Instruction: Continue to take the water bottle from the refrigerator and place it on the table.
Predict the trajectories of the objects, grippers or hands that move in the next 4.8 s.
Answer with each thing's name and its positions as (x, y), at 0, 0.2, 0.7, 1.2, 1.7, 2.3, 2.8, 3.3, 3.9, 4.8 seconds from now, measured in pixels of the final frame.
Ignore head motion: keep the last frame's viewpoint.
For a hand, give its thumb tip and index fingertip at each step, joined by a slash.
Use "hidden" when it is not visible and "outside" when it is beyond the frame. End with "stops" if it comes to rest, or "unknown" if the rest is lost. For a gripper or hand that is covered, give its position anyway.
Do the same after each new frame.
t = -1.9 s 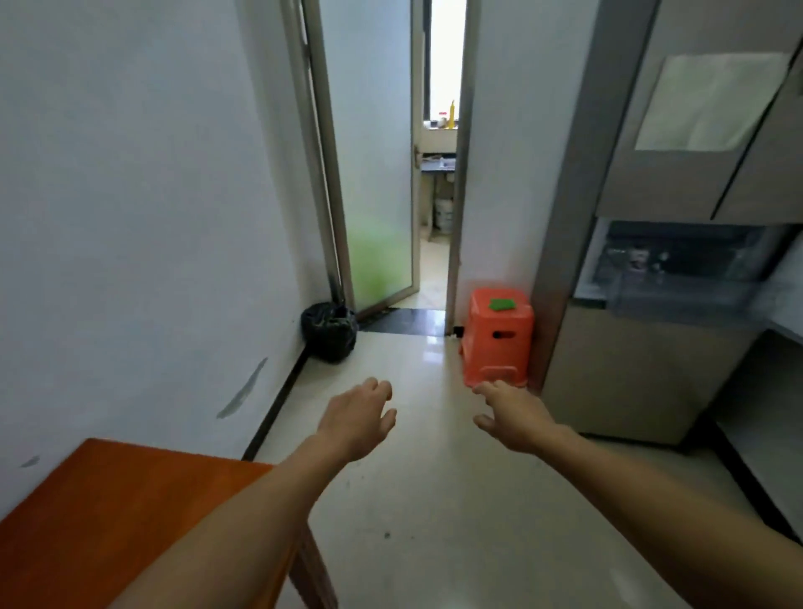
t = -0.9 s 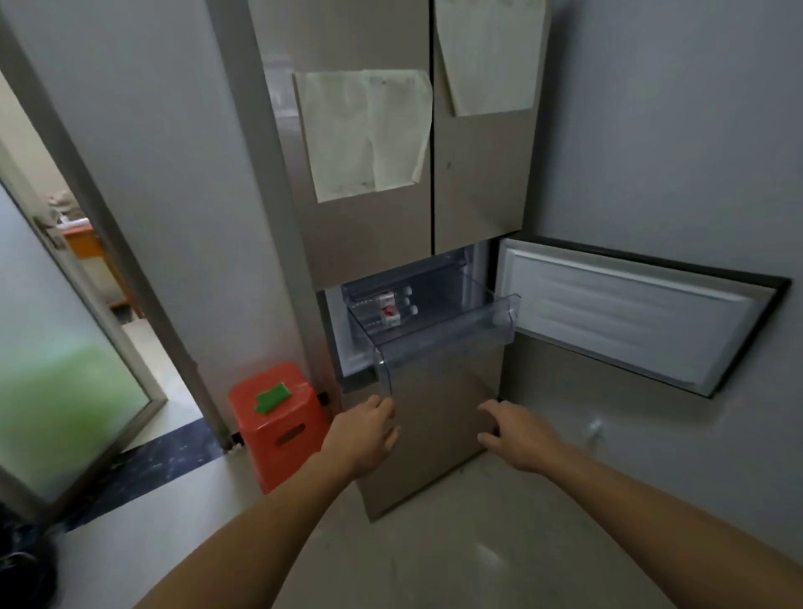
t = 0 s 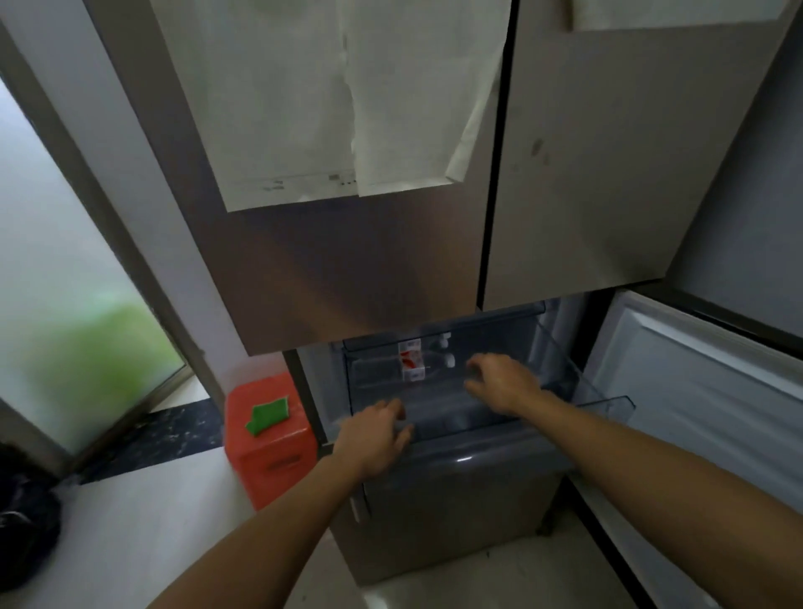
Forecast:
clear water bottle with red label: (406, 367) (406, 367) (404, 375) (445, 404) (479, 413) (483, 415) (464, 408) (452, 385) outside hidden
clear water bottle with red label: (408, 348) (408, 348) (408, 348) (408, 348) (423, 368) (406, 385) (394, 368) (371, 403) outside hidden
left hand: (412, 424)/(403, 414) (418, 419)/(405, 417) (407, 413)/(395, 413) (406, 418)/(398, 419) (452, 371)/(453, 354) (453, 396)/(456, 369) (408, 380)/(405, 363) (356, 347)/(340, 351) outside unknown
right hand: (465, 384)/(469, 368) (455, 376)/(456, 368) (439, 375)/(429, 359) (502, 416)/(491, 394) (540, 425)/(525, 404) (542, 410)/(538, 395) (488, 366)/(504, 373) (483, 322)/(495, 328) outside unknown

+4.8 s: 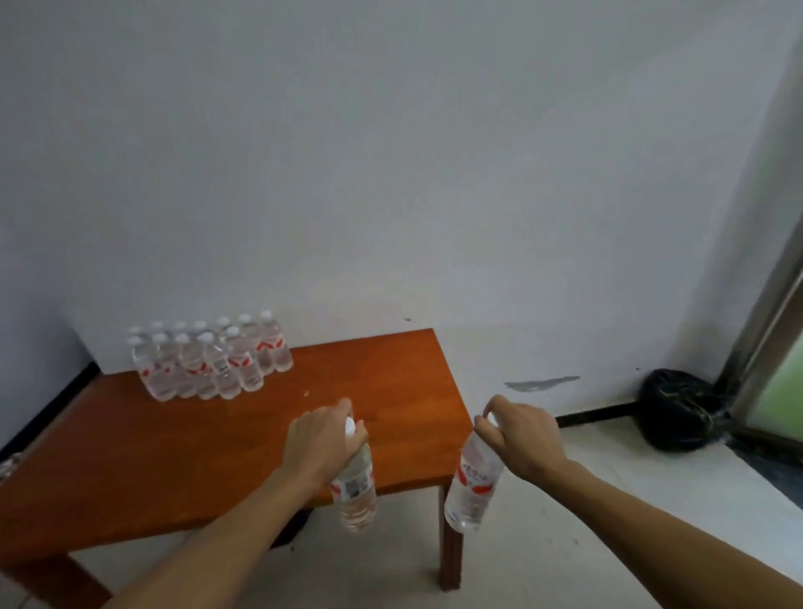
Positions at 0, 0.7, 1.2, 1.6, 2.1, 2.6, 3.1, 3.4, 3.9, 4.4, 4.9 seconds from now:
clear water bottle with red label: (474, 478) (340, 353) (301, 332) (293, 335) (293, 336) (293, 336) hidden hidden hidden hidden hidden
clear water bottle with red label: (354, 482) (273, 348) (252, 318) (247, 322) (246, 316) (266, 330) hidden hidden hidden hidden hidden
left hand: (368, 415)/(355, 423) (273, 330)/(267, 332) (267, 318)/(270, 313) (264, 326)/(267, 319) (272, 310)/(272, 308) (417, 349)/(417, 347) (799, 523)/(801, 511) outside unknown
right hand: (471, 410)/(487, 414) (331, 320)/(339, 321) (291, 307)/(299, 303) (280, 314)/(288, 310) (302, 323)/(311, 311) (465, 383)/(478, 374) outside outside unknown

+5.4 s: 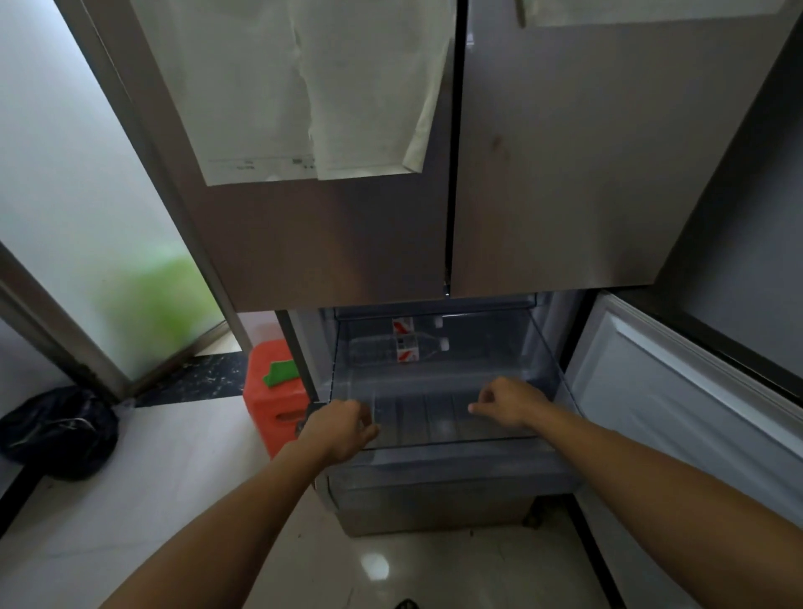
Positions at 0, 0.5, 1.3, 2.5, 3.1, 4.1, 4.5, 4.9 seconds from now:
clear water bottle with red label: (400, 349) (397, 350) (473, 396) (456, 371) (451, 375) hidden hidden hidden
clear water bottle with red label: (399, 328) (399, 328) (390, 350) (390, 338) (361, 384) hidden hidden hidden
left hand: (380, 424)/(369, 426) (373, 387)/(369, 384) (429, 363)/(439, 340) (401, 356)/(402, 340) (365, 334)/(348, 334) unknown
right hand: (466, 407)/(483, 414) (435, 351)/(435, 338) (531, 431)/(526, 409) (485, 366)/(502, 373) (441, 336)/(457, 334) outside unknown

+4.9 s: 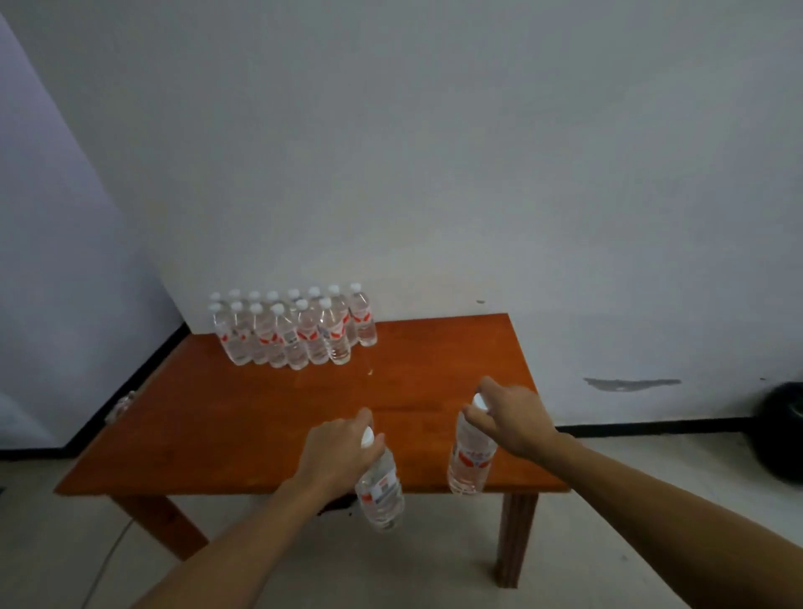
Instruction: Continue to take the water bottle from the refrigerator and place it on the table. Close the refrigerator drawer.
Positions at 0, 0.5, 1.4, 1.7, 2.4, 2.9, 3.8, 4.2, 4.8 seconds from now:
clear water bottle with red label: (472, 450) (386, 343) (371, 282) (370, 285) (357, 287) hidden hidden hidden hidden
clear water bottle with red label: (379, 483) (330, 367) (350, 307) (349, 306) (334, 302) hidden hidden hidden hidden
left hand: (386, 432)/(373, 433) (344, 342)/(338, 341) (354, 305)/(354, 300) (355, 306)/(353, 297) (420, 318)/(421, 318) outside/(731, 599) unknown
right hand: (459, 403)/(479, 401) (395, 327)/(408, 325) (371, 286)/(377, 282) (371, 291)/(377, 286) (458, 348)/(477, 340) outside unknown

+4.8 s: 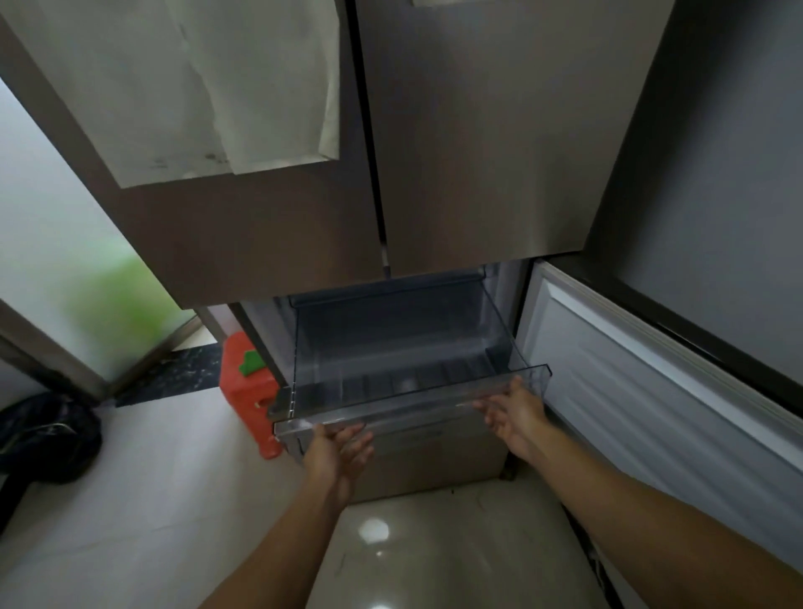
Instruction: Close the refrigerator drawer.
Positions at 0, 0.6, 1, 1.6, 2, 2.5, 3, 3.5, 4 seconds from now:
clear plastic refrigerator drawer: (408, 370) (393, 330) (387, 318) (379, 320) (379, 320) (379, 320) (379, 320) (379, 320) hidden
refrigerator compartment door with white lining: (671, 408) (671, 408) (671, 408) (671, 408) (715, 467) (637, 509) (421, 449) (405, 365) (401, 340)
left hand: (316, 426)/(350, 427) (318, 344)/(339, 344) (327, 317)/(345, 313) (391, 346)/(393, 356) (490, 394)/(492, 399) (391, 469)/(391, 476) (257, 492)/(278, 512) (200, 367)/(182, 352) (179, 277)/(157, 274)
right hand: (511, 382)/(494, 393) (473, 319)/(468, 322) (461, 296)/(452, 293) (513, 321)/(508, 310) (695, 345)/(716, 341) (638, 400)/(660, 369) (409, 399)/(452, 368) (360, 382)/(361, 334) (350, 367)/(349, 302)

